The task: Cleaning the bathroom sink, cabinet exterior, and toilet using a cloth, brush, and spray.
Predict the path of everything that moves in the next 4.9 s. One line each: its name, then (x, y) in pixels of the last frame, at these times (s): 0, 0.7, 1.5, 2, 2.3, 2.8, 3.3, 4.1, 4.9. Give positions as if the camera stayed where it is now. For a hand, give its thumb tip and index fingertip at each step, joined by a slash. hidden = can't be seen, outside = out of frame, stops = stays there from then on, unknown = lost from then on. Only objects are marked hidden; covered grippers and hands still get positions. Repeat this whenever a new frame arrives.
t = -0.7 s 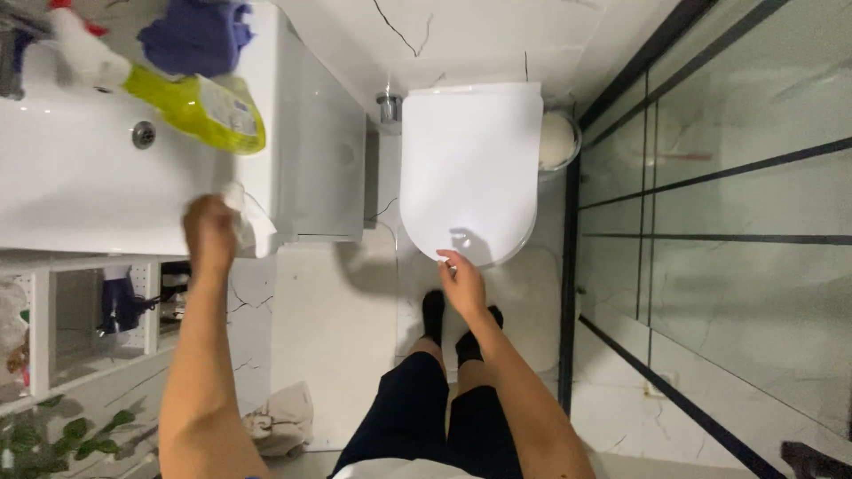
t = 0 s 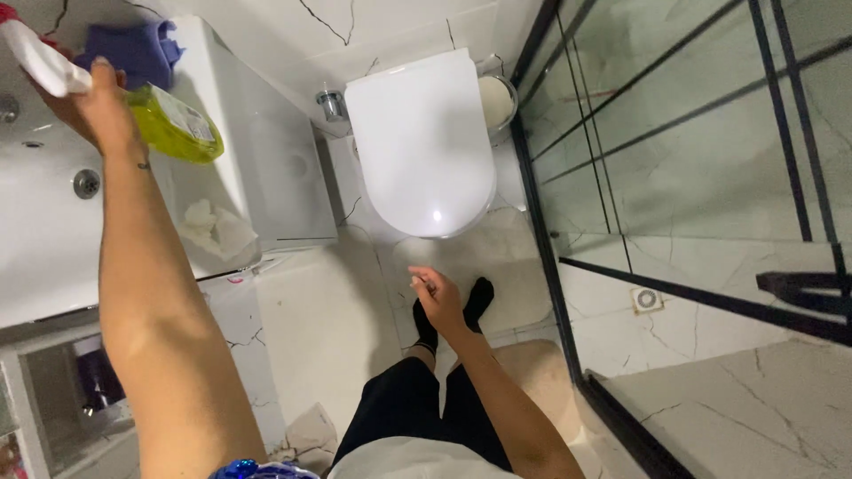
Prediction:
yellow spray bottle with white and red nozzle: (144, 112) (390, 266) (421, 285) (384, 245) (426, 229) (412, 297) (402, 301) (288, 408) outside
left hand: (111, 69)/(52, 57) (400, 242)/(397, 218) (429, 277)/(424, 255) (393, 228)/(380, 205) (437, 224)/(424, 196) (417, 284)/(403, 260) (413, 289)/(385, 266) (303, 409)/(244, 383) outside
right hand: (416, 282)/(411, 272) (446, 294)/(440, 287) (457, 291)/(451, 285) (453, 295)/(447, 289) (458, 298)/(452, 293) (467, 295)/(459, 290) (433, 331)/(437, 280) (304, 415)/(292, 374) outside

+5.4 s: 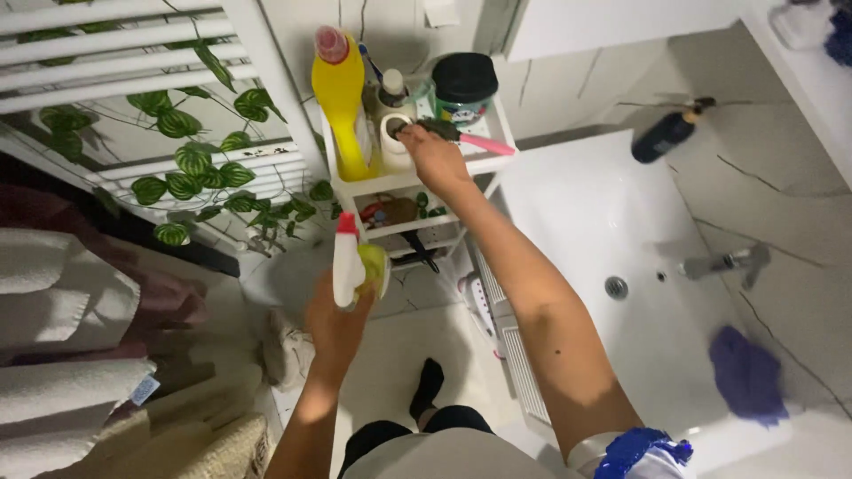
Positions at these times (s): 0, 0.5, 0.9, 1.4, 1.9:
yellow spray bottle with white and red nozzle: (359, 269) (392, 152) (402, 111) (393, 120) (393, 120)
toilet paper roll: (397, 138) (468, 130) (481, 213) (453, 227) (425, 282)
left hand: (372, 285)/(352, 270) (408, 167)/(379, 141) (414, 131)/(389, 105) (442, 224)/(423, 180) (403, 254)/(404, 255)
right hand: (417, 151)/(405, 138) (469, 157)/(475, 149) (497, 230)/(491, 228) (494, 252)/(478, 259) (470, 288)/(450, 288)

